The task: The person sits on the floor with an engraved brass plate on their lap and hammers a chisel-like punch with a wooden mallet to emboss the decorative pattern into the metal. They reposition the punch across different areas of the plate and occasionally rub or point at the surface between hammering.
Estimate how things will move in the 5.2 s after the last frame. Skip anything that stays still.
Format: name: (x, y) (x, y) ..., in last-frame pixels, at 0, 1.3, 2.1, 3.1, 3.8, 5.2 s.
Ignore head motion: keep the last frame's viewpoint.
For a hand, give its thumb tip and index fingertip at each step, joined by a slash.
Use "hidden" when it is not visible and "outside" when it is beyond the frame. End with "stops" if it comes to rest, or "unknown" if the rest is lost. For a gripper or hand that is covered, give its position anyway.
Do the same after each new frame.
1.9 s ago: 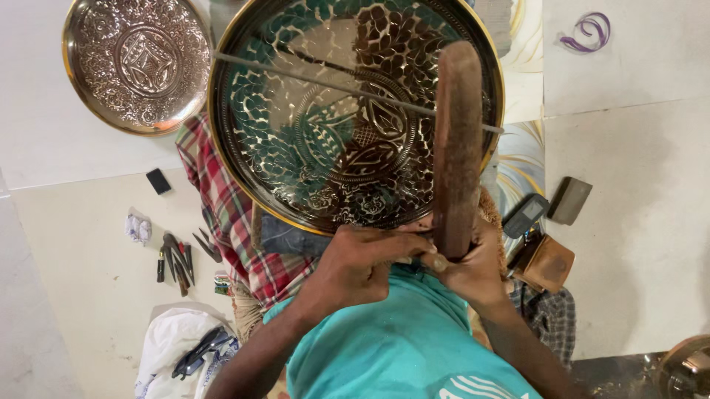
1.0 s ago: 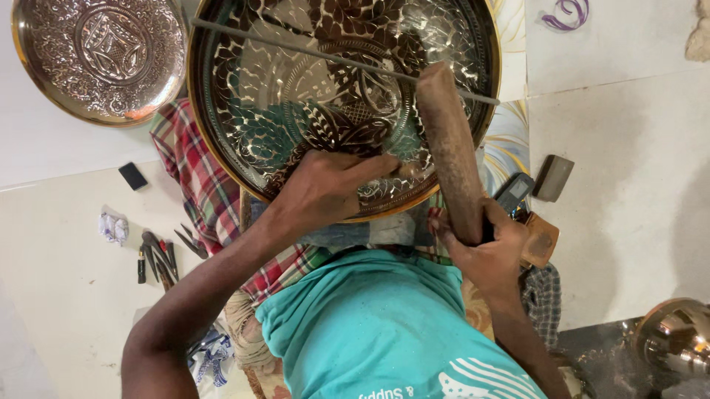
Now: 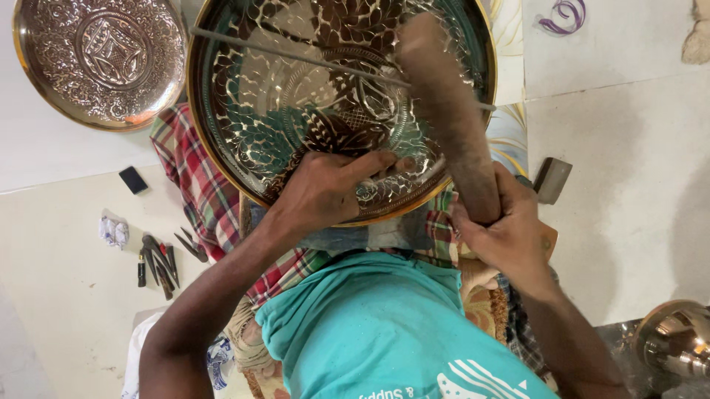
wooden mallet stick: (449, 120) (480, 160) (430, 152) (549, 153) (501, 145) (521, 179)
small metal punch: (397, 165) (403, 173) (399, 172) (434, 169) (433, 171) (427, 181)
left hand: (351, 187)/(391, 155) (354, 189)/(401, 161) (373, 193)/(401, 161) (373, 175)/(437, 154) (373, 176)/(433, 156) (369, 174)/(430, 166)
right hand: (461, 203)/(469, 178) (461, 212)/(476, 188) (458, 226)/(471, 204) (466, 224)/(480, 219) (467, 218)/(489, 199) (449, 217)/(459, 214)

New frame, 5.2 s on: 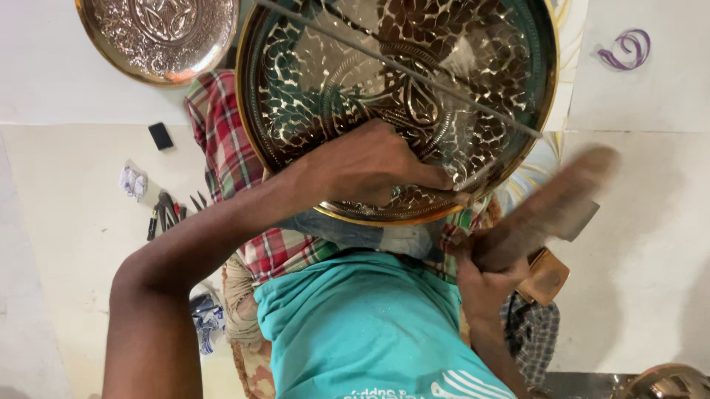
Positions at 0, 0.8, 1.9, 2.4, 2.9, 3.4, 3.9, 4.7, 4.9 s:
wooden mallet stick: (544, 211) (483, 179) (497, 213) (495, 219) (509, 206) (556, 260) (561, 253) (527, 213) (613, 176)
small metal punch: (448, 194) (441, 189) (447, 204) (444, 205) (444, 208) (438, 209) (444, 214) (419, 141) (310, 156)
left hand: (391, 176)/(455, 180) (400, 193)/(447, 180) (394, 182)/(459, 195) (390, 187)/(461, 201) (392, 184)/(461, 204) (388, 186)/(447, 199) (402, 185)/(465, 205) (402, 139)/(431, 122) (321, 159)/(311, 138)
right hand: (462, 234)/(473, 233) (466, 249)/(478, 234) (454, 245)/(473, 240) (450, 252)/(469, 235) (445, 243)/(459, 239) (453, 241)/(465, 242) (450, 243)/(464, 247) (439, 235)/(453, 232) (492, 205)/(518, 200)

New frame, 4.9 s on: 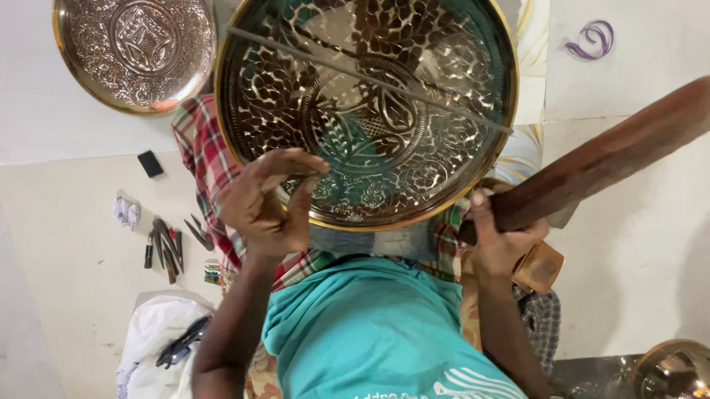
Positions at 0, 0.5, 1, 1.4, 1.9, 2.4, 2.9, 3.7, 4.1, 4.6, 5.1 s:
wooden mallet stick: (593, 161) (612, 126) (581, 129) (440, 176) (357, 146) (336, 156) (328, 123) (350, 140) (359, 168) (435, 105) (451, 203)
small metal punch: (297, 170) (243, 92) (327, 158) (345, 187) (345, 190) (347, 197) (347, 191) (345, 191) (341, 204) (325, 191) (394, 208)
large dark engraved brass plate: (366, 86) (393, 84) (386, 83) (370, 77) stops
left hand: (309, 171)/(296, 152) (274, 103)/(245, 72) (338, 178)/(328, 145) (337, 202)/(337, 174) (335, 207)/(340, 186) (330, 211)/(336, 184) (332, 222)/(337, 186) (329, 217)/(338, 183) (335, 209)/(334, 194) (340, 207)/(335, 180) (348, 227)/(390, 197)
right hand: (481, 200)/(506, 193) (481, 181)/(508, 176) (482, 201)/(498, 193) (426, 254)/(445, 221) (452, 207)/(444, 169) (448, 198)/(447, 164) (451, 198)/(447, 160) (457, 202)/(457, 169) (464, 206)/(458, 165) (439, 216)/(446, 191) (437, 273)/(456, 253)

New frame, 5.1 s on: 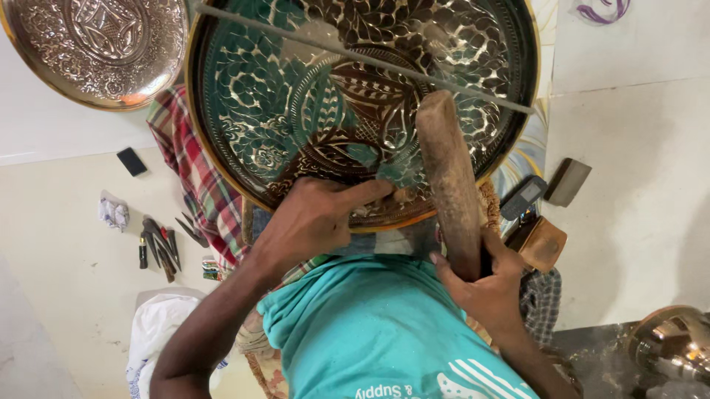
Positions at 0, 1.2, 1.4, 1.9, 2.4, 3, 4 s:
wooden mallet stick: (451, 186) (437, 174) (421, 179) (467, 183) (419, 188) (455, 195) (374, 89)
small metal punch: (394, 197) (392, 200) (391, 202) (395, 204) (389, 205) (379, 198) (352, 183)
left hand: (346, 218)/(389, 186) (339, 221)/(383, 188) (339, 220)/(382, 189) (340, 224)/(382, 192) (338, 227)/(380, 195) (337, 215)/(373, 185) (317, 203)/(343, 174)
right hand: (439, 259)/(458, 237) (441, 245)/(452, 227) (436, 248)/(449, 226) (441, 247)/(455, 224) (439, 263)/(449, 243) (434, 261)/(448, 247) (434, 202)/(447, 170)

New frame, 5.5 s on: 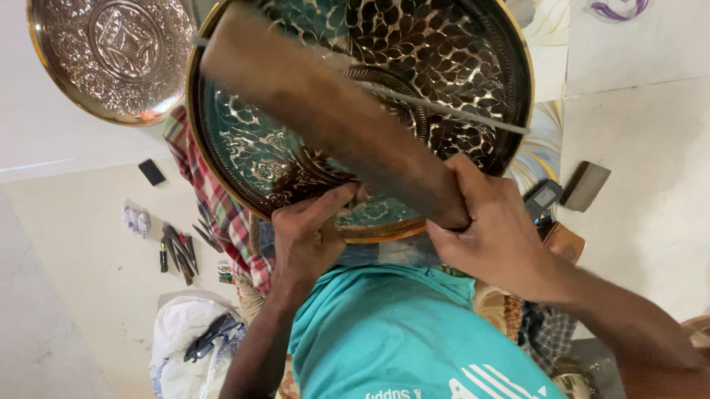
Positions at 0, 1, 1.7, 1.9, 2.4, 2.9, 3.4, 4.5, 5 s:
wooden mallet stick: (336, 120) (370, 159) (380, 180) (374, 183) (400, 131) (399, 182) (552, 169) (337, 166) (282, 151)
small metal punch: (357, 196) (350, 197) (345, 204) (341, 209) (355, 190) (348, 199) (338, 152) hidden hidden
left hand: (325, 221)/(347, 193) (334, 201)/(347, 185) (324, 208)/(341, 188) (327, 208)/(342, 190) (327, 210)/(341, 187) (334, 207)/(344, 187) (340, 170)/(335, 139) (321, 171)/(329, 170) (309, 183)/(321, 177)
right hand: (438, 223)/(444, 180) (443, 239)/(451, 208) (481, 235)/(479, 193) (472, 233)/(475, 189) (495, 239)/(502, 203) (479, 244)/(491, 212) (441, 256)/(452, 246) (463, 207)/(456, 143) (448, 205)/(441, 153)

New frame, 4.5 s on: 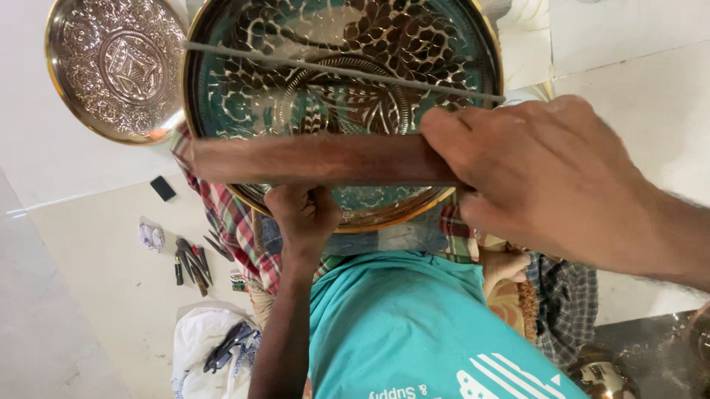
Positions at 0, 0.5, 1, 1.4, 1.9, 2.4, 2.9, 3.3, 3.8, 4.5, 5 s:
wooden mallet stick: (333, 160) (280, 150) (317, 156) (308, 155) (330, 150) (240, 93) (291, 125) (265, 121) (317, 155) (278, 126) (332, 149)
left hand: (322, 172)/(329, 171) (312, 185)/(322, 178) (314, 187)/(324, 177) (316, 186)/(327, 180) (318, 188)/(330, 173) (316, 186)/(327, 174) (324, 182)/(333, 172) (316, 192)/(330, 176) (321, 189)/(332, 175) (319, 189)/(334, 176) (319, 196)/(338, 179)
right hand: (459, 189)/(444, 125) (445, 189)/(433, 138) (455, 186)/(445, 145) (457, 200)/(442, 145) (469, 194)/(460, 142) (435, 184)/(435, 121) (429, 193)/(409, 139) (454, 195)/(445, 148) (451, 196)/(447, 152) (440, 194)/(444, 149) (450, 210)/(448, 160)

